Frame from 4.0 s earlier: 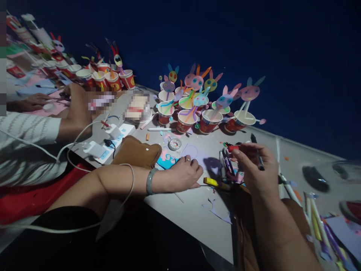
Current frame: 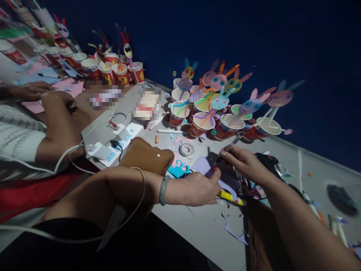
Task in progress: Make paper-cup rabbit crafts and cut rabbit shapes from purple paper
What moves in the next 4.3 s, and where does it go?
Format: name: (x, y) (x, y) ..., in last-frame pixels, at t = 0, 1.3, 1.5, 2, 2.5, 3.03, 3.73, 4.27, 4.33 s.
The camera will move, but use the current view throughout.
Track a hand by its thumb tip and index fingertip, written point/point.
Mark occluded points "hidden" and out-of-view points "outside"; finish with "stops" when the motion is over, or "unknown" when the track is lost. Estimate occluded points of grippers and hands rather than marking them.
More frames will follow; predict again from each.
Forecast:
black and clear pen: (228, 149) (239, 156) (242, 164) (246, 185) (237, 192) (228, 192) (228, 193) (245, 192) (253, 191)
left hand: (219, 202)/(213, 182) (218, 200)/(214, 182) (215, 194)/(213, 181) (205, 185)/(217, 178) (203, 178)/(217, 170) stops
right hand: (220, 153)/(222, 158) (225, 159)/(227, 162) (228, 163)/(230, 171) (229, 175)/(232, 181) (222, 181)/(224, 186) (217, 182)/(215, 183) (218, 185)/(217, 187) (231, 180)/(230, 179) (237, 178)/(235, 172)

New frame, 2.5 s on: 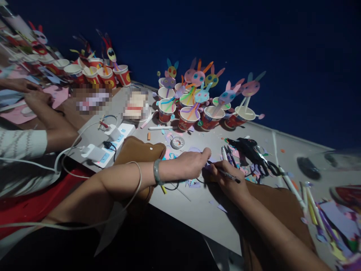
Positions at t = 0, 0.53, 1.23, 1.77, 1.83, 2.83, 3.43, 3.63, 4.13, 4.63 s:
black and clear pen: (225, 173) (218, 174) (218, 176) (232, 172) (237, 169) (224, 166) (218, 164) (218, 164) (218, 164) (221, 164)
purple paper piece: (195, 151) (195, 151) (195, 151) (195, 151) (195, 151) (203, 160) (200, 158) (200, 162) (200, 165) (201, 168)
left hand: (195, 166)/(206, 157) (197, 166)/(207, 156) (198, 165)/(207, 157) (195, 166)/(207, 157) (195, 164)/(207, 157) (192, 158)/(200, 151) (194, 158)/(201, 152) (195, 156)/(202, 156) (198, 160)/(204, 163) (198, 161)/(204, 164)
right hand: (212, 165)/(214, 170) (207, 167)/(206, 169) (209, 170)/(208, 172) (219, 163)/(218, 163) (224, 160)/(221, 156) (209, 163)/(212, 157) (204, 163)/(206, 157) (204, 163)/(207, 156) (204, 164)/(207, 157) (211, 164)/(210, 156)

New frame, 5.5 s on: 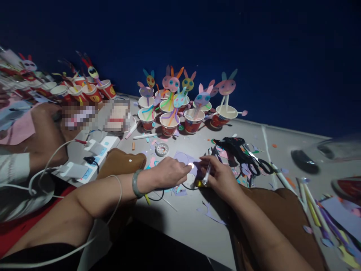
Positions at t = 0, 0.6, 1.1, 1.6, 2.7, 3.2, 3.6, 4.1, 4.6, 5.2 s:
black and clear pen: (208, 169) (228, 162) (217, 157) (196, 143) (198, 148) (203, 155) (207, 165) (208, 177) (196, 187) (190, 185)
purple paper piece: (186, 160) (189, 159) (177, 163) stops
left hand: (185, 175)/(190, 166) (182, 174)/(190, 166) (185, 182)/(192, 166) (185, 182)/(191, 166) (184, 179)/(191, 166) (184, 179)/(187, 179) (182, 177)/(185, 175) (180, 174)/(185, 172) (179, 171)/(188, 171) (178, 172)/(187, 171)
right hand: (201, 168)/(198, 160) (216, 154)/(208, 148) (207, 155)/(204, 154) (186, 151)/(190, 155) (188, 154)/(191, 157) (191, 156)/(194, 160) (194, 161)/(198, 167) (192, 171)/(197, 176) (187, 179)/(186, 177) (186, 176)/(185, 174)

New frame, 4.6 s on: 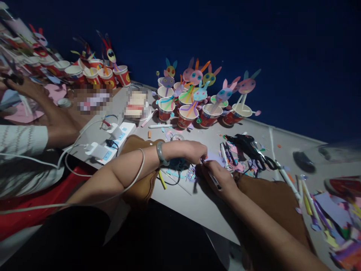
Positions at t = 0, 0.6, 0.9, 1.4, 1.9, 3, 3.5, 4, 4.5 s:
black and clear pen: (212, 175) (205, 174) (209, 175) (224, 170) (224, 160) (217, 159) (256, 151) (262, 162) (248, 166)
red bottle cap: hidden (203, 158) (204, 158) (205, 158) (206, 158) (204, 157) (237, 149) (242, 151) (233, 155)
left hand: (197, 161)/(204, 161) (196, 161)/(202, 162) (196, 160)/(203, 161) (194, 160)/(203, 160) (195, 160)/(202, 160) (204, 150)/(204, 153) (198, 149)/(201, 141) (193, 154)/(198, 145) (196, 142)/(202, 135)
right hand: (204, 168)/(201, 167) (201, 165)/(199, 164) (204, 169)/(200, 167) (210, 164)/(211, 167) (213, 158)/(216, 163) (203, 158)/(206, 149) (240, 146)/(246, 140) (245, 151)/(256, 145) (234, 155)/(245, 146)

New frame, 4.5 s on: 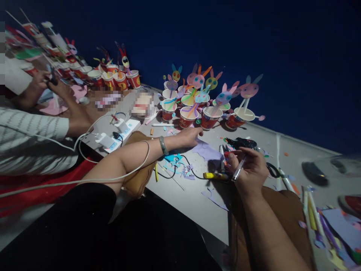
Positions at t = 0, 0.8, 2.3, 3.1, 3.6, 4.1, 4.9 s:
left hand: (195, 142)/(201, 136) (168, 152)/(173, 150) (165, 133)/(168, 133) (173, 151)/(175, 149) (168, 156)/(169, 154) (168, 154)/(168, 155) (182, 174)/(175, 173)

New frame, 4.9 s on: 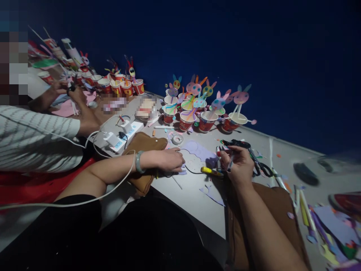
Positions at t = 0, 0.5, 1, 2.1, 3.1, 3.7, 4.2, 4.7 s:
black and clear pen: (231, 161) (230, 161) (223, 162) (202, 163) (286, 165) (238, 139) (235, 142) (238, 152)
red bottle cap: (219, 154) (218, 155) hidden hidden (199, 161) stops
left hand: (182, 171)/(175, 170) (193, 162)/(189, 160) (196, 157)/(196, 149) (189, 148)/(190, 150) (189, 144)/(195, 145) (191, 148)/(192, 151) (190, 149)/(191, 153) (197, 150)/(198, 152)

